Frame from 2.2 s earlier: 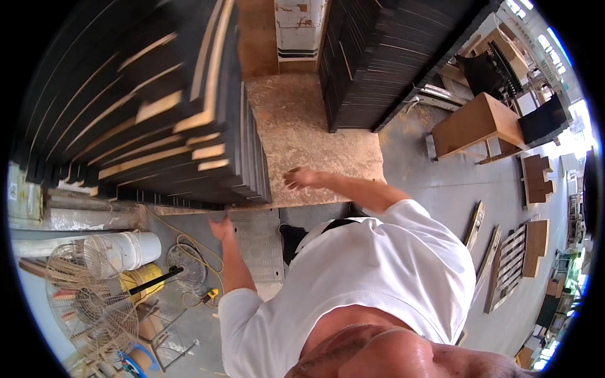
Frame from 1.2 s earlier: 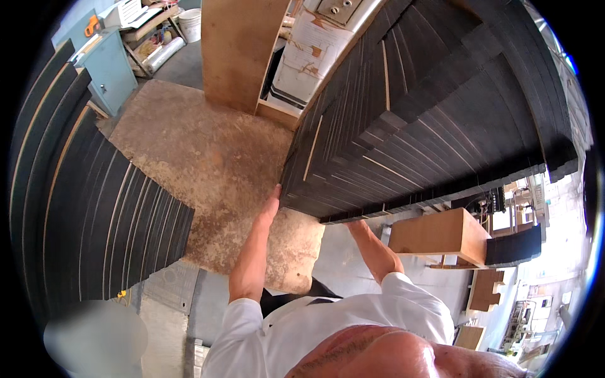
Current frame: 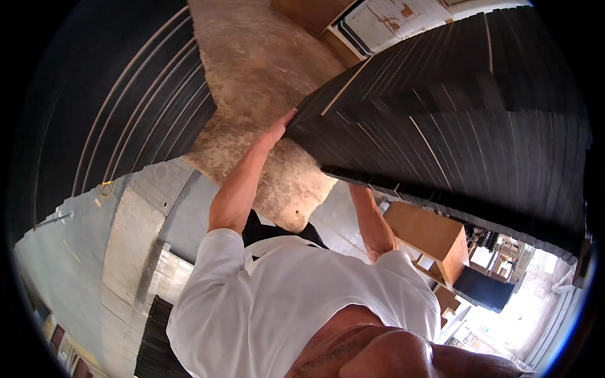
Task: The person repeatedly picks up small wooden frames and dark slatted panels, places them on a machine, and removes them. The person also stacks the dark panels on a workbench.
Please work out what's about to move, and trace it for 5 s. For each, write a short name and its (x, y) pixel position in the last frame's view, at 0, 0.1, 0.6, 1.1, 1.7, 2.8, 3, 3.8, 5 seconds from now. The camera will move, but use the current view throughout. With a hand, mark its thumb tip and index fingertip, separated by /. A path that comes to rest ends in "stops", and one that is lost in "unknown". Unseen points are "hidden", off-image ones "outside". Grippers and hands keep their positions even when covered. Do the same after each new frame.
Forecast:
tall stack of dark slatted panels: (444, 137) (441, 131) (426, 63) (394, 11) (345, 14) outside outside (200, 29) (146, 50)
tall stack of dark slatted panels: hidden hidden hidden (446, 104) (446, 104) (446, 104) (446, 104) (446, 104) (429, 111)
left hand: (294, 111)/(299, 114) (290, 108)/(295, 110) (247, 84)/(254, 88) (230, 75)/(240, 72) (227, 95)/(231, 98) (228, 92)/(235, 88) (235, 99)/(239, 96) (247, 115)/(238, 118) (333, 106)/(329, 96)
right hand: (364, 148)/(354, 141) (358, 146)/(348, 139) (329, 115)/(317, 109) (317, 97)/(305, 90) (311, 89)/(299, 82) (282, 71)/(261, 80) (286, 71)/(267, 73) (286, 57)/(270, 66) (389, 124)/(382, 116)

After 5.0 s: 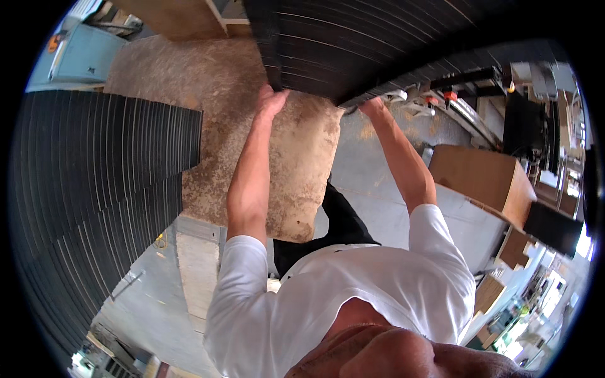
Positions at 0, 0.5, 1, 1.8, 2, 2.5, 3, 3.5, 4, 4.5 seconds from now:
tall stack of dark slatted panels: (378, 43) (390, 10) (376, 3) outside outside outside outside (140, 16) (148, 42) (148, 42)
left hand: (290, 90)/(283, 80) (289, 87)/(284, 76) (279, 94)/(273, 82) (241, 93)/(235, 87) (230, 91)/(220, 85) (214, 89)/(200, 83) (223, 93)/(219, 90) (236, 98)/(239, 93) (275, 189)/(275, 186) (346, 227)/(344, 224)
right hand: (369, 73)/(359, 68) (371, 76)/(360, 68) (361, 78)/(350, 70) (316, 59)/(305, 53) (296, 54)/(284, 48) (282, 49)/(265, 45) (274, 52)/(265, 64) (262, 52)/(258, 63) (298, 105)/(288, 115) (392, 227)/(386, 230)

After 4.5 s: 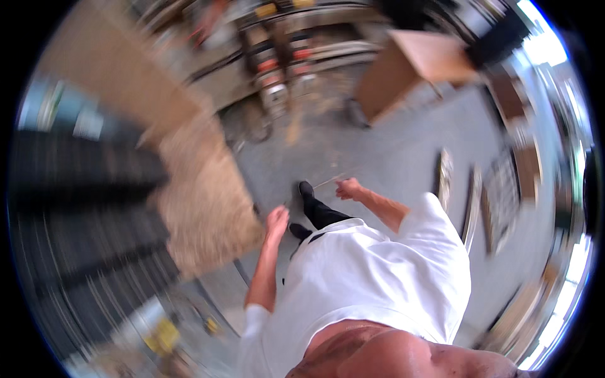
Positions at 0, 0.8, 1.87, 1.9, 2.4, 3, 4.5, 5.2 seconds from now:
shorter stack of dark-edged frames: (499, 40) hidden (489, 48) (488, 48) (487, 48) (457, 48) (475, 16) (475, 16)
small wooden frame: hidden outside outside outside outside outside outside (259, 20)
left hand: (289, 209)/(289, 208) (416, 145)/(414, 147) (467, 36)/(468, 45) (466, 35)/(468, 44) (456, 35)/(458, 44) (429, 35)/(433, 42) (279, 8)/(279, 10) (265, 5)/(266, 7)
right hand: (338, 180)/(338, 187) (428, 226)/(424, 229) (494, 73)/(487, 69) (492, 72)/(485, 67) (484, 73)/(476, 70) (468, 79)/(458, 75) unknown

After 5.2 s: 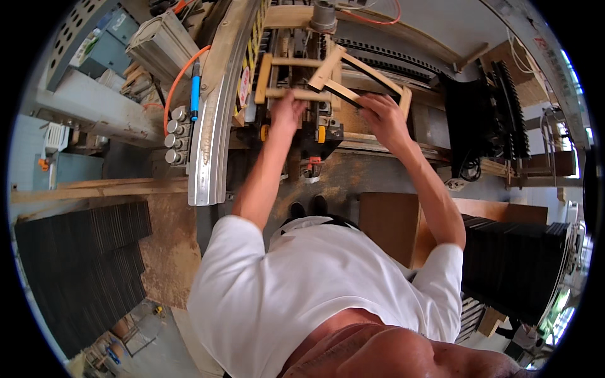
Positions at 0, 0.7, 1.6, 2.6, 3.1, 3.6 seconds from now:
small wooden frame: (295, 78) (246, 226) (255, 242) (210, 250) (185, 216) (183, 204)
small wooden frame: (361, 85) (297, 45) (294, 44) (288, 48) hidden hidden
left hand: (290, 90)/(293, 90) (246, 246)/(245, 240) (254, 250)/(254, 249) (207, 261)/(208, 259) (179, 228)/(180, 227) (187, 218)/(186, 220)
right hand: (366, 111)/(362, 101) (301, 62)/(290, 56) (307, 50)/(306, 49) (292, 52)/(292, 46) (307, 216)/(307, 210) (344, 244)/(345, 245)

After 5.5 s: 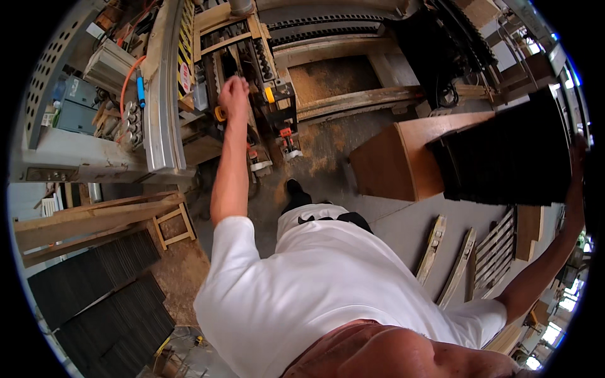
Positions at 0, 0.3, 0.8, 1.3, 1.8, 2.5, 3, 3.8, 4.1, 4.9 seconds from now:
small wooden frame: (225, 34) (226, 38) (242, 112) (232, 181) (243, 222) (217, 243) (177, 227) (171, 230) stops
small wooden frame: hidden (387, 51) (234, 48) (221, 38) (218, 37) (223, 30) (224, 32) stops
left hand: (238, 79)/(240, 78) (215, 45)/(219, 48) (241, 134)/(244, 129) (239, 205)/(239, 200) (247, 234)/(247, 233) (222, 258)/(225, 258) (179, 242)/(182, 241) (213, 217)/(214, 216) (255, 189)/(256, 187) (230, 74)/(232, 74)
right hand: (565, 154)/(569, 133) (418, 105)/(410, 89) (250, 64)/(240, 60) (232, 50)/(222, 49) (229, 45)/(220, 46) (232, 42)/(224, 38) (268, 155)/(264, 152) (315, 144)/(313, 131) (537, 100)/(546, 99) (523, 134)/(525, 114)

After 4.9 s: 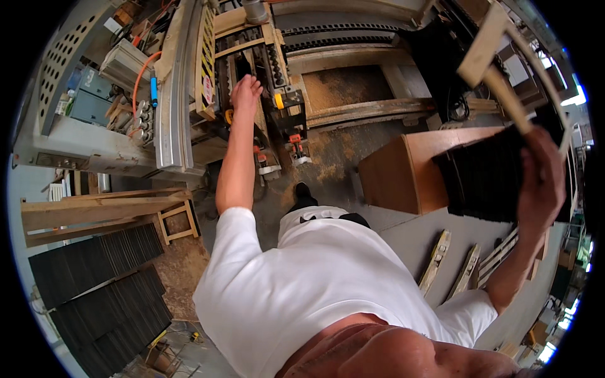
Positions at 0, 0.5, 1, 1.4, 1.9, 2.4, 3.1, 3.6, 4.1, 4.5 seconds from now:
small wooden frame: (241, 40) (239, 44) (259, 128) (246, 180) (248, 208) (243, 225) (184, 232) (184, 223) (178, 222) (177, 220)
small wooden frame: (515, 80) (349, 50) (241, 52) (239, 40) stops
left hand: (245, 78)/(248, 78) (235, 52)/(239, 52) (253, 150)/(257, 144) (248, 202)/(249, 198) (249, 222)/(251, 219) (246, 238)/(247, 238) (184, 245)/(187, 243) (190, 232)/(190, 236) (201, 224)/(196, 223) (195, 220)/(184, 220)
right hand: (527, 152)/(530, 131) (370, 83)/(365, 73) (254, 65)/(247, 62) (250, 53)/(242, 52) (249, 48)/(241, 49) (248, 50)/(242, 49) (242, 107)/(236, 105) (313, 179)/(312, 176) (321, 171)/(321, 167) (433, 129)/(430, 116)

